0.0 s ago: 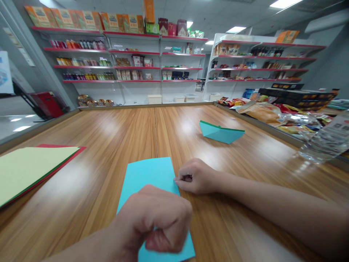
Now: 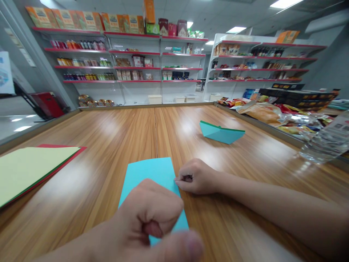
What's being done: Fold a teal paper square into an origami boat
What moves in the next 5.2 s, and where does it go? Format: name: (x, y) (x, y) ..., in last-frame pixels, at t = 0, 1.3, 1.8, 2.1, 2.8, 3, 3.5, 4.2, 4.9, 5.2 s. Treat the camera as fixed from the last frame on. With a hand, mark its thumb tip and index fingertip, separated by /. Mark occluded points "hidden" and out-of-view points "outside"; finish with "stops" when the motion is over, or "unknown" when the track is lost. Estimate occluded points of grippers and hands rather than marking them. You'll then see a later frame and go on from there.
folded teal paper sheet: (152, 196) (150, 207) (152, 205) (150, 209) (150, 208) (150, 208) (150, 209) (151, 209) (147, 206) (146, 205)
left hand: (203, 228)/(155, 239) (175, 187)/(164, 184) (176, 179)/(152, 197) (177, 192)/(149, 198) (170, 179)/(170, 163) (170, 183)/(171, 161) (171, 188)/(171, 163) (172, 183)/(167, 190) (167, 175)/(162, 181) (165, 172)/(159, 177)
right hand: (178, 182)/(186, 186) (183, 195)/(186, 200) (180, 188)/(184, 192) (182, 200)/(187, 202) (180, 181)/(186, 186) (179, 177)/(184, 182) (178, 168)/(181, 173) (177, 180)/(175, 168) (173, 186)/(172, 160) (175, 195)/(172, 160)

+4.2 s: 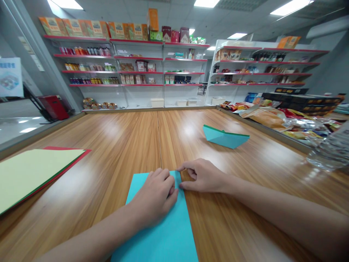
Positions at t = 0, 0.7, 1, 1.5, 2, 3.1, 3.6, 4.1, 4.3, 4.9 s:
folded teal paper sheet: (155, 215) (152, 212) (151, 211) (149, 208) (149, 209) (147, 211) (149, 210) (150, 210) (149, 211) (149, 219)
left hand: (177, 188)/(172, 195) (172, 180)/(166, 186) (170, 176)/(164, 182) (167, 176)/(169, 164) (173, 179)/(170, 161) (171, 181)/(169, 161) (157, 159)/(154, 178) (164, 171)/(166, 164) (172, 182)/(172, 166) unknown
right hand: (182, 185)/(179, 172) (178, 192)/(176, 165) (180, 201)/(176, 165) (176, 192)/(177, 164) (177, 201)/(177, 162) outside/(164, 189) outside/(165, 222) (189, 261)/(176, 241) outside/(178, 246) (183, 220)/(185, 221)

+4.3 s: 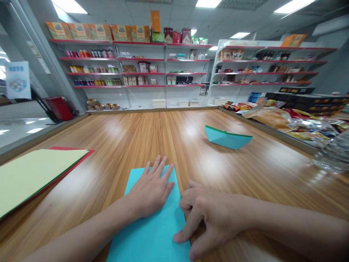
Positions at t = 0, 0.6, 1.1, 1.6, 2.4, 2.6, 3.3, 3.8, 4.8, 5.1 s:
folded teal paper sheet: (151, 211) (151, 218) (152, 219) (152, 217) (155, 218) (154, 218) (153, 217) stops
right hand: outside/(179, 246) (185, 220)/(187, 222) (184, 190)/(188, 193) (184, 167)/(185, 171) (174, 184)/(183, 183) (178, 182)/(184, 184) unknown

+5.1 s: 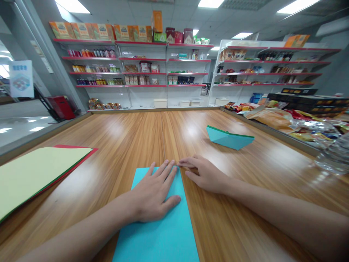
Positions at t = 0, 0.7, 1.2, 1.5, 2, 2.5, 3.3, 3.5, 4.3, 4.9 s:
folded teal paper sheet: (156, 212) (158, 208) (155, 200) (153, 197) (148, 195) (140, 187) (147, 198) (150, 209) (151, 215) (150, 216)
left hand: (182, 199)/(179, 168) (182, 193)/(180, 168) (171, 177)/(165, 158) (168, 173)/(161, 156) (163, 169)/(157, 154) (154, 162)/(147, 150) (168, 177)/(164, 157) (175, 190)/(174, 164) (180, 216)/(187, 178) unknown
right hand: (188, 171)/(179, 163) (186, 181)/(180, 178) (184, 182)/(178, 181) (184, 184)/(178, 184) (185, 186)/(179, 187) (186, 188)/(179, 190) (185, 225)/(177, 206) (185, 222)/(180, 206) (187, 210)/(188, 201) (188, 199)/(192, 197)

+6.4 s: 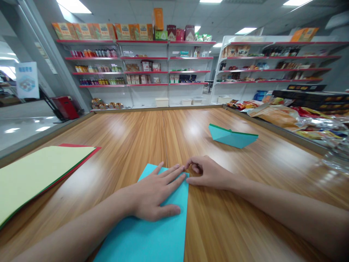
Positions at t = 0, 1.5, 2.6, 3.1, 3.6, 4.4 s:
folded teal paper sheet: (154, 214) (155, 207) (155, 202) (153, 202) (155, 210) (160, 217)
right hand: (188, 180)/(188, 170) (186, 192)/(184, 174) (197, 251)/(187, 203) (199, 255)/(197, 214) (196, 245)/(199, 213) (198, 224)/(203, 200)

